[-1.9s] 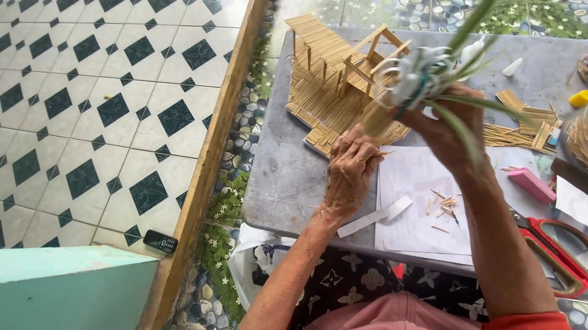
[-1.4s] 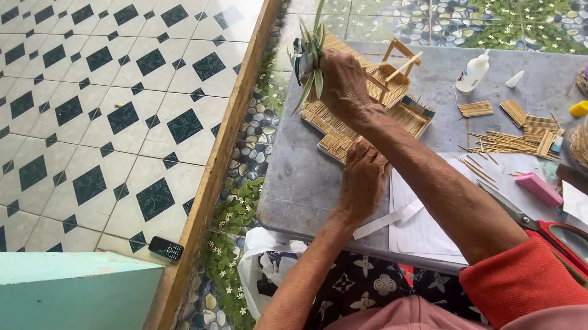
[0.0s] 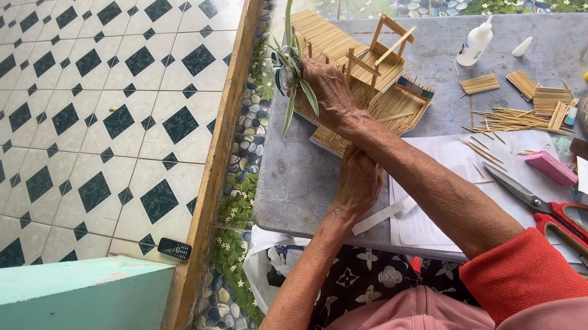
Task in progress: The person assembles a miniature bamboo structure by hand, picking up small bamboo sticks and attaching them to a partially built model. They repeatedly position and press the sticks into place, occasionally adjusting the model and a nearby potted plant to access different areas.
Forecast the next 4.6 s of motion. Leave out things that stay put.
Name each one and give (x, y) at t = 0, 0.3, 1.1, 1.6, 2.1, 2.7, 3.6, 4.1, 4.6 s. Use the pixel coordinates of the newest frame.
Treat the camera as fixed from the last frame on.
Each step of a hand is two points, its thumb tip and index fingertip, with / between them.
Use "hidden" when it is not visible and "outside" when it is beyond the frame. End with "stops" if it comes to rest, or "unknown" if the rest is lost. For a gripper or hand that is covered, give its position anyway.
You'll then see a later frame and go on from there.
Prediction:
small plant in bamboo-stick pot: (288, 72) (288, 72) (290, 70) (291, 71) (287, 72) (293, 72) (286, 71) (447, 83) (470, 131)
left hand: (372, 158)/(380, 154) (374, 156)/(379, 148) (379, 151)/(382, 141) (381, 153)/(382, 142) (373, 151)/(376, 139) (378, 151)/(381, 143) (377, 152)/(376, 151) (384, 145)/(378, 148) (389, 146)/(385, 151)
right hand: (294, 73)/(304, 84) (309, 70)/(308, 82) (295, 87)/(302, 81) (307, 78)/(306, 83) (308, 77)/(302, 80) (307, 86)/(302, 86) (288, 84)/(297, 84) (426, 122)/(433, 108) (442, 162)/(455, 148)

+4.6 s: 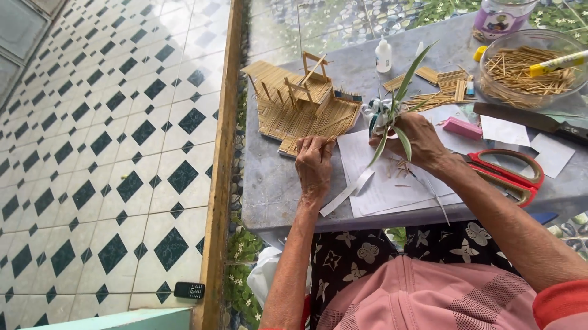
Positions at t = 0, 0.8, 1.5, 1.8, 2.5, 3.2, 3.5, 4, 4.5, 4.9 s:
small plant in bamboo-stick pot: (380, 116) (380, 115) (335, 144) (320, 166) (296, 168) (271, 180) (252, 179) (222, 197) (230, 269) (251, 273)
small bunch of bamboo sticks: (328, 143) (327, 149) hidden hidden (358, 185) (370, 186) (364, 187) (293, 207) (261, 213) (258, 210)
left hand: (331, 141)/(330, 146) (333, 151)/(336, 155) (352, 177)/(351, 181) (338, 197)/(336, 201) (305, 194)/(306, 188) (271, 201)/(270, 188) (270, 201)/(245, 186) (221, 211)/(222, 213) (223, 270)/(219, 272) (245, 272)/(238, 278)
right hand: (368, 142)/(377, 130) (361, 148)/(370, 141) (346, 181)/(347, 166) (328, 192)/(329, 188) (364, 165)/(365, 167) (378, 169)/(377, 167) (372, 172)/(371, 169) (287, 193)/(291, 192) (254, 199)/(258, 199) (253, 195)/(257, 195)

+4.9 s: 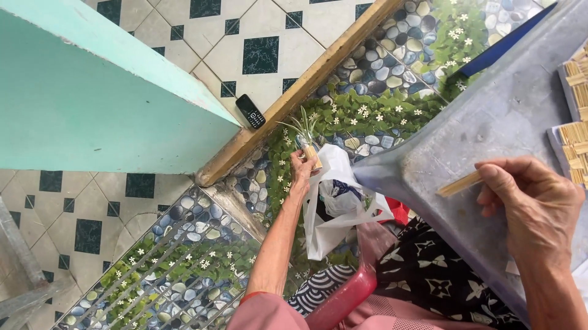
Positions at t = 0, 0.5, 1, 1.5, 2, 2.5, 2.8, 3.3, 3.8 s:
small plant in bamboo-stick pot: (309, 150) (283, 110) (271, 97) (266, 86) (272, 88) stops
miniature bamboo house model: (575, 115) (575, 115) (575, 115) (575, 115) (575, 115) (582, 91) (584, 89) outside outside
small bunch of bamboo sticks: (460, 184) (463, 180) (464, 185) (455, 175) (525, 190) outside outside outside outside
left hand: (315, 157)/(303, 153) (294, 118)/(273, 112) (281, 102)/(269, 100) (285, 92)/(280, 80) (572, 68)/(587, 53) outside outside outside outside
right hand: (482, 164)/(483, 166) (491, 164)/(489, 166) (493, 172)/(490, 172) (482, 162)/(480, 161) (558, 173)/(546, 171) outside outside outside outside

